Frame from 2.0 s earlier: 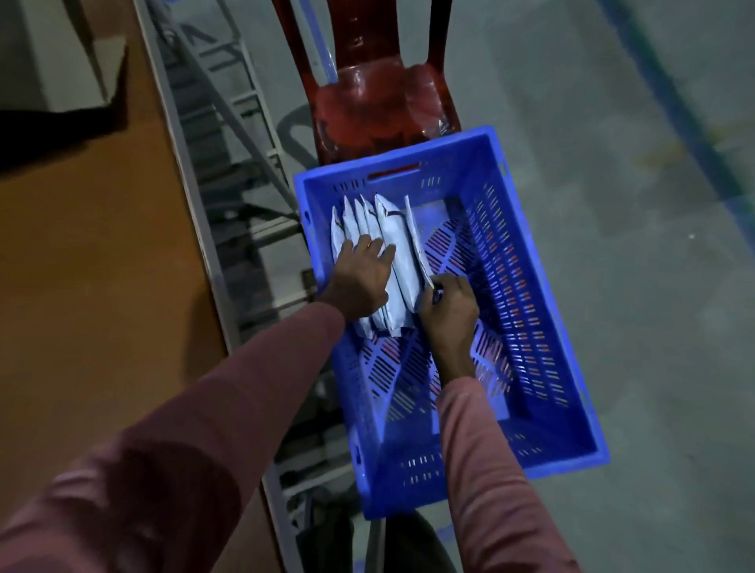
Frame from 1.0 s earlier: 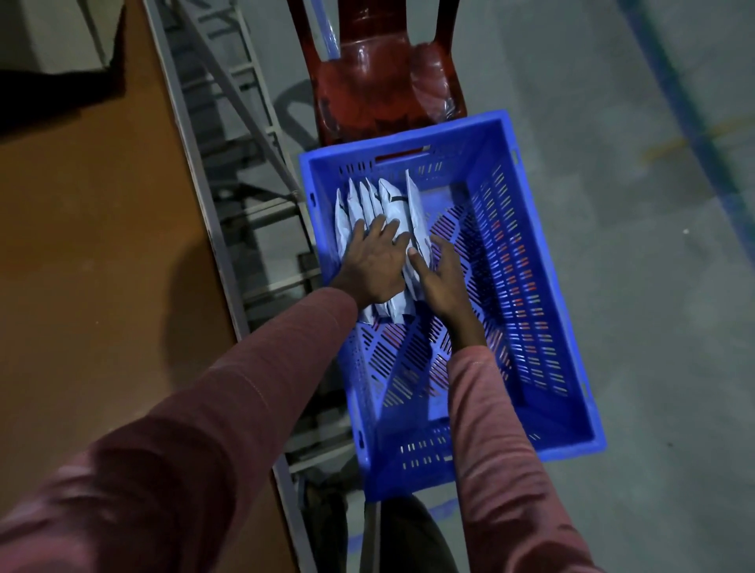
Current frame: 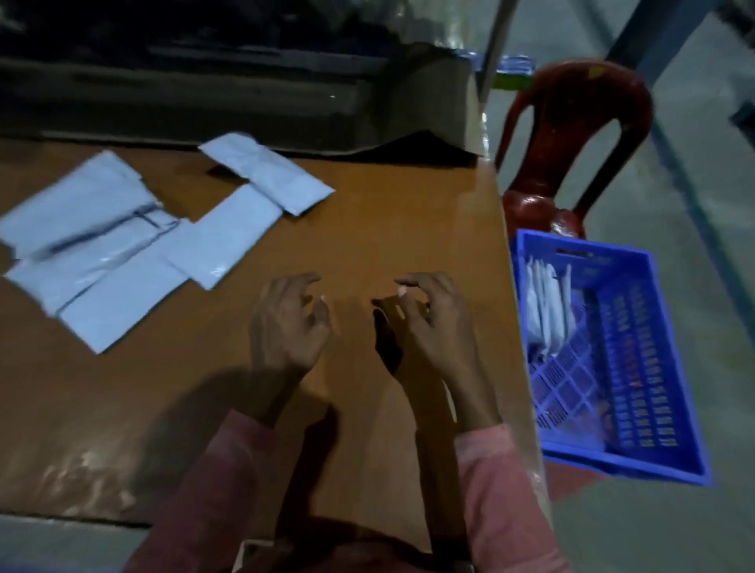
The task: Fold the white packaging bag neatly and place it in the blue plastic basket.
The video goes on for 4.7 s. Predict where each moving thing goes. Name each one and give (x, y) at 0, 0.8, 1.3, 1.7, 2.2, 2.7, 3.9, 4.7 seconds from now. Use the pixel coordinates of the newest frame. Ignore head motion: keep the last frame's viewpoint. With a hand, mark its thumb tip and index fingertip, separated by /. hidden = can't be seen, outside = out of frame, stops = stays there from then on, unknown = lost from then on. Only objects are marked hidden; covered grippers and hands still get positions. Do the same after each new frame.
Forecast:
white packaging bag: (226, 235) (234, 234) (261, 306) (285, 322) (291, 318) stops
left hand: (320, 300)/(318, 276) (219, 273)/(214, 250) (232, 330)/(245, 317) (260, 318)/(270, 296) (273, 318)/(273, 286) (278, 327)/(277, 287) (282, 326)/(283, 291) (287, 319)/(297, 286)
right hand: (406, 288)/(397, 281) (256, 268)/(255, 261) (296, 318)/(292, 310) (310, 316)/(314, 301) (298, 321)/(323, 291) (298, 329)/(317, 294) (302, 329)/(322, 291) (306, 324)/(321, 290)

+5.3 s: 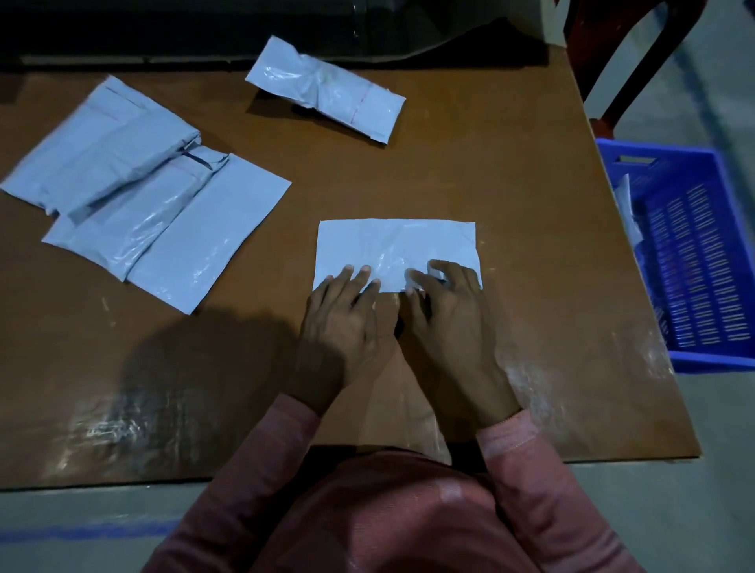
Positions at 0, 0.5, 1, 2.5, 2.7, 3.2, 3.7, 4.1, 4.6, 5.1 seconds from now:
white packaging bag: (396, 254) (398, 254) (399, 253) (394, 256) (393, 256) (392, 255) (392, 254) (393, 255) (386, 260) (519, 244)
left hand: (368, 305)/(371, 284) (347, 310)/(353, 289) (379, 268)/(379, 230) (369, 267)/(352, 228) (369, 267)/(352, 227) (393, 262)/(400, 232) (400, 282)/(398, 234) (395, 269)/(399, 230) (377, 272)/(361, 213) (490, 216)/(497, 203)
right hand: (417, 290)/(418, 273) (426, 305)/(426, 288) (400, 254)/(414, 227) (409, 311)/(417, 308) (424, 266)/(432, 277) (422, 255)/(429, 243) (415, 251)/(424, 228) (416, 254)/(428, 220) (429, 260)/(450, 220) (552, 264)/(560, 269)

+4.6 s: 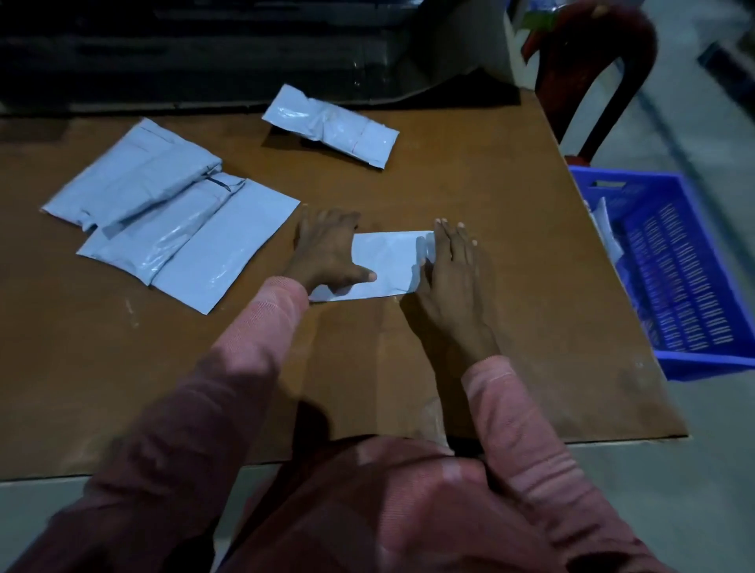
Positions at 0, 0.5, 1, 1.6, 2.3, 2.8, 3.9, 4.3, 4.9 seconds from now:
white packaging bag: (386, 265) (503, 239) (675, 226) (716, 231) (618, 227) (608, 223) (614, 235) stops
left hand: (378, 274)/(362, 224) (473, 214)/(479, 202) (630, 189)/(650, 188) (659, 234)/(656, 211) (619, 254)/(614, 248) (622, 247)/(617, 240) (626, 198)/(624, 191) (479, 240)/(482, 229) (260, 261)/(234, 241)
right hand: (423, 261)/(441, 226) (530, 254)/(538, 258) (703, 256)/(702, 249) (731, 271)/(737, 279) (626, 237)/(623, 253) (613, 216)/(601, 224) (666, 224)/(654, 226) (564, 217)/(553, 219) (346, 253)/(341, 253)

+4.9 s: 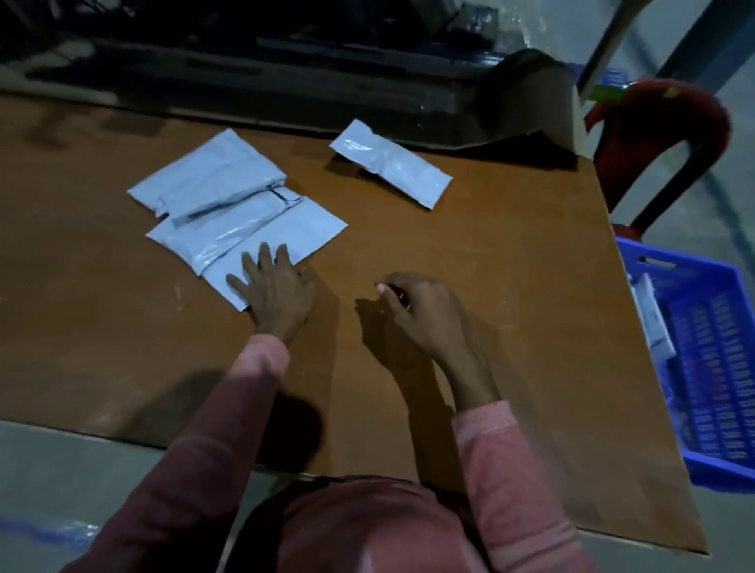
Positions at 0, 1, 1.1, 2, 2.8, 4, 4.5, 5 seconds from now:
white packaging bag: (275, 250) (416, 275) (414, 278) (424, 255) (413, 262) (402, 277) (404, 259) (410, 253)
left hand: (301, 274)/(283, 251) (403, 299)/(406, 277) (401, 306)/(404, 273) (409, 314)/(415, 296) (399, 313)/(408, 280) (386, 339)/(396, 313) (401, 323)/(402, 299) (398, 315)/(408, 294)
right hand: (383, 284)/(378, 283) (456, 304)/(455, 299) (443, 311)/(443, 304) (435, 312)/(432, 305) (424, 312)/(424, 274) (443, 337)/(437, 310) (432, 319)/(432, 302) (432, 312)/(427, 279)

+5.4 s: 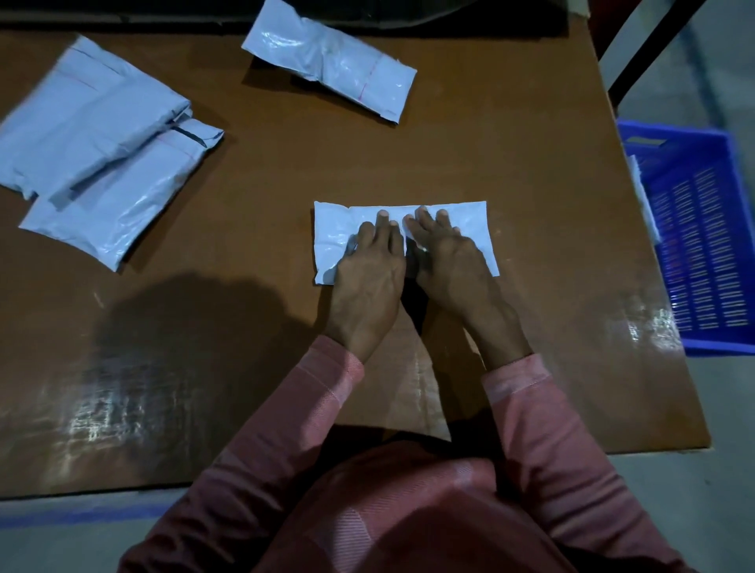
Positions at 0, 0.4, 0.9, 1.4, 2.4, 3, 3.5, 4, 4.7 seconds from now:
left hand: (382, 265)/(394, 224) (391, 260)/(411, 212) (395, 282)/(399, 225) (404, 228)/(397, 194) (386, 226)/(379, 195) (388, 299)/(383, 288) (370, 268)/(381, 238) (358, 252)/(372, 218) (359, 247)/(373, 207)
right hand: (423, 251)/(415, 213) (422, 241)/(431, 208) (426, 208)/(452, 177) (437, 210)/(451, 179) (435, 207)/(452, 179) (411, 285)/(409, 270) (412, 265)/(405, 243) (408, 225)/(417, 215) (419, 241)/(441, 200)

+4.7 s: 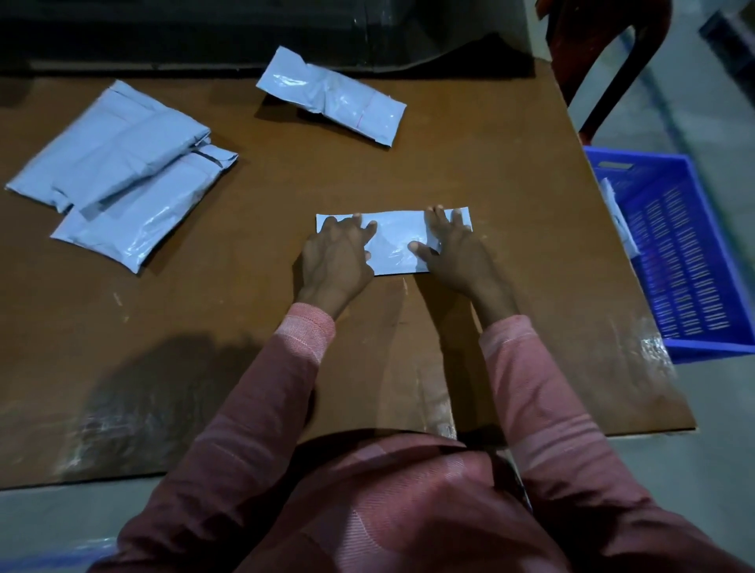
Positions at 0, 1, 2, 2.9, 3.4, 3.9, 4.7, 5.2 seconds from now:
white packaging bag: (395, 242) (393, 242) (397, 242) (394, 242) (398, 242) (390, 246) (482, 201) (647, 215)
left hand: (358, 250)/(370, 215) (377, 244)/(352, 205) (365, 289)/(379, 268) (368, 255)/(380, 218) (366, 259)/(385, 215) (373, 268)/(370, 207) (438, 171)/(449, 159) (605, 163)/(640, 162)
right hand: (412, 243)/(431, 208) (416, 257)/(437, 224) (419, 268)/(416, 259) (408, 231)/(406, 213) (406, 255)/(401, 216) (421, 242)/(421, 195) (507, 215)/(516, 212) (659, 246)/(677, 231)

